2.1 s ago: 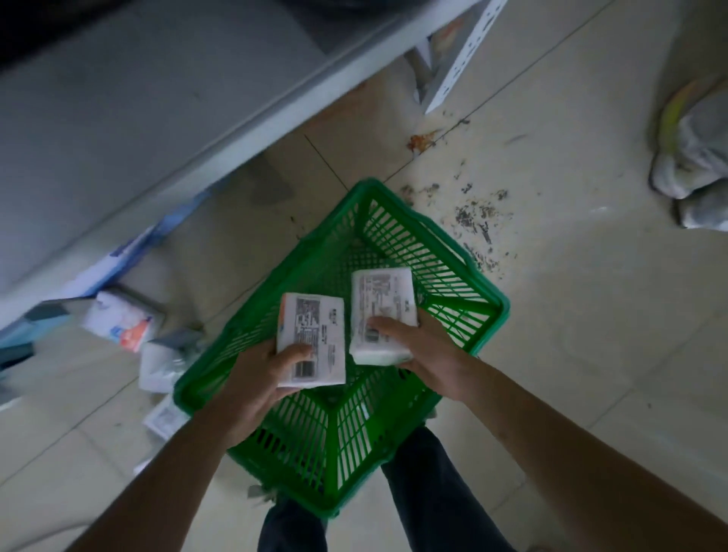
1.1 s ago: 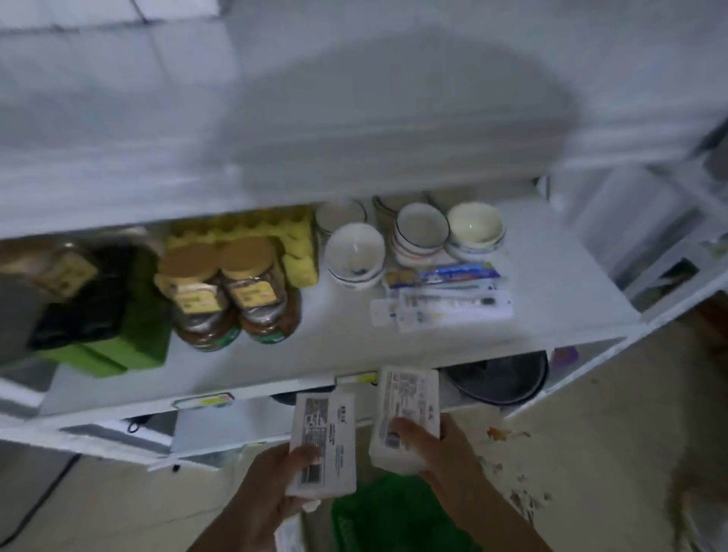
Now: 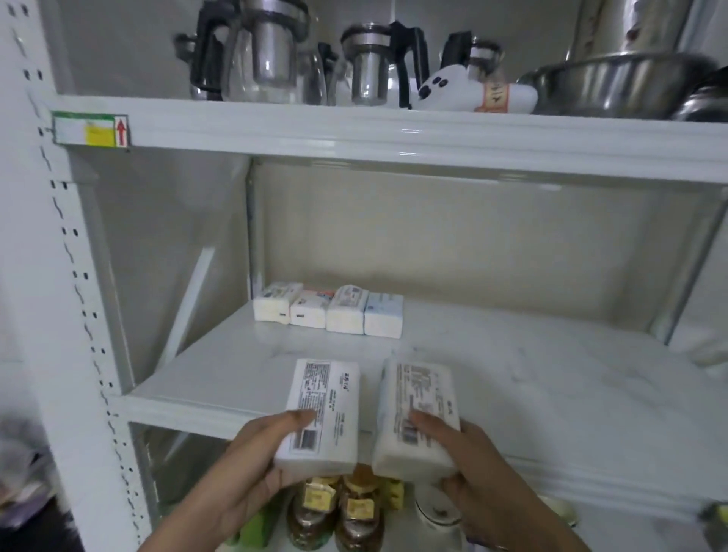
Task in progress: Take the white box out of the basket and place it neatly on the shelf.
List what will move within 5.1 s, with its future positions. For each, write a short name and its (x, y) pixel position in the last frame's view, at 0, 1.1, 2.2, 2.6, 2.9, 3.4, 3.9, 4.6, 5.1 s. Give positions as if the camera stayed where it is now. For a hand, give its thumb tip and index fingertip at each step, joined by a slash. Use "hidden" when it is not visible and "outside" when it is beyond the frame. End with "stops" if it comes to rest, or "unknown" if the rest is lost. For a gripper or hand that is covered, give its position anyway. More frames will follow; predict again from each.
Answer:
white tissue pack with orange side: (321, 415) (257, 356) (259, 327) stops
white tissue pack with barcode: (416, 419) (295, 354) (297, 331) stops
left hand: (321, 431)/(327, 425) (248, 375)/(243, 336) (247, 350)/(240, 316) (225, 388)/(223, 360) (210, 481)/(219, 456) outside outside outside outside
right hand: (404, 432)/(400, 421) (279, 376)/(310, 332) (285, 358)/(322, 324) (295, 383)/(321, 364) (285, 474)/(294, 455) outside outside outside outside

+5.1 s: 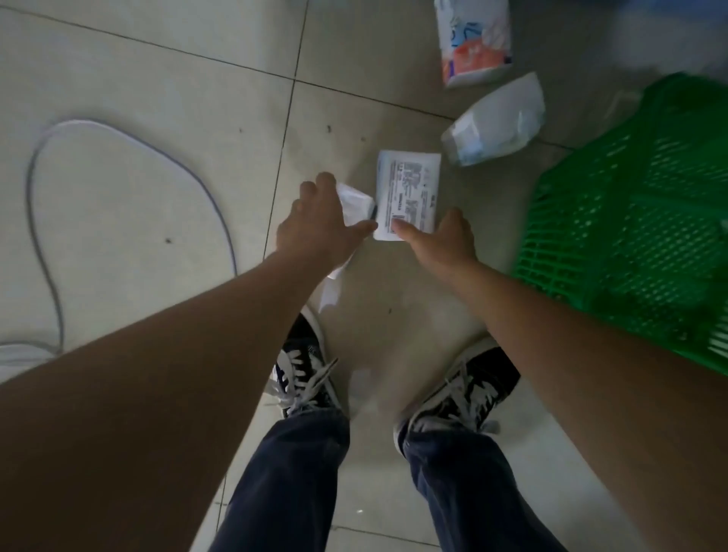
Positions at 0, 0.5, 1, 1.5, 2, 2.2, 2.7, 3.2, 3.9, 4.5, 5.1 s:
white tissue pack with pale blue side: (351, 216) (336, 229) (324, 240) hidden hidden hidden hidden hidden hidden hidden hidden
white tissue pack with blue edge: (407, 195) (403, 210) (534, 173) hidden hidden hidden hidden hidden hidden hidden hidden
left hand: (376, 226)/(333, 185) (352, 231)/(317, 226) (294, 221)/(311, 238) unknown
right hand: (395, 221)/(434, 218) (380, 234)/(398, 242) (459, 262)/(443, 240) unknown

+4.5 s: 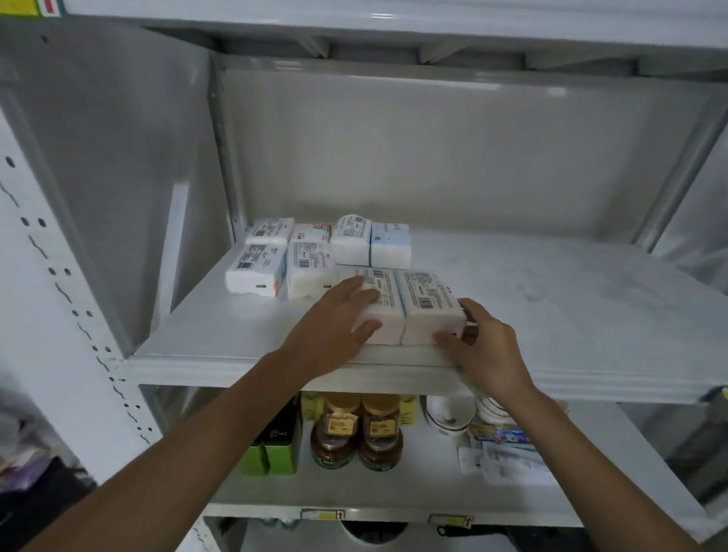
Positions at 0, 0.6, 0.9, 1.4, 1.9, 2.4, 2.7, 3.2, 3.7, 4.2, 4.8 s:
white tissue pack with pale blue side: (379, 305) (357, 275) (350, 271) stops
white tissue pack with blue edge: (430, 306) (402, 278) (394, 272) stops
left hand: (374, 321)/(373, 290) (352, 288)/(353, 269) (347, 279)/(347, 262) (332, 323)/(321, 288) (306, 526)/(301, 477) outside outside outside outside outside outside
right hand: (440, 332)/(448, 306) (422, 294)/(426, 275) (413, 289)/(417, 272) (373, 332)/(386, 305) (343, 532)/(353, 482) outside outside outside outside outside outside

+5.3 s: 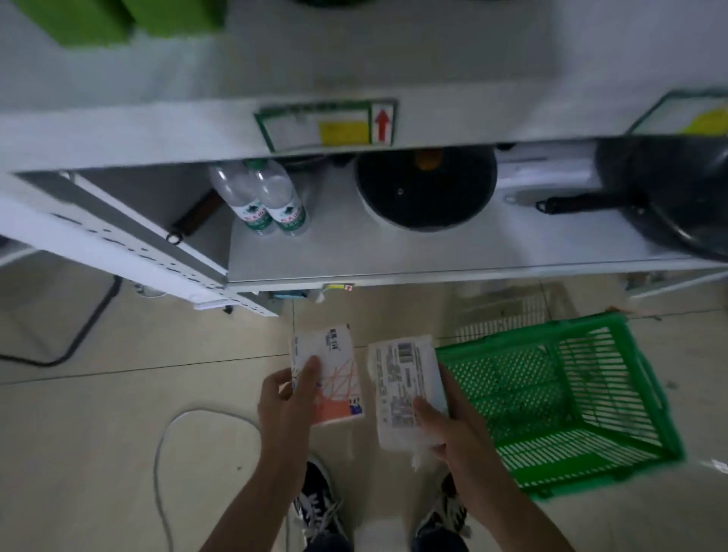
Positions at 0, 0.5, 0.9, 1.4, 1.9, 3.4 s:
white and orange tissue pack: (326, 374) (33, 386) hidden hidden hidden hidden
left hand: (316, 362)/(304, 371) outside unknown

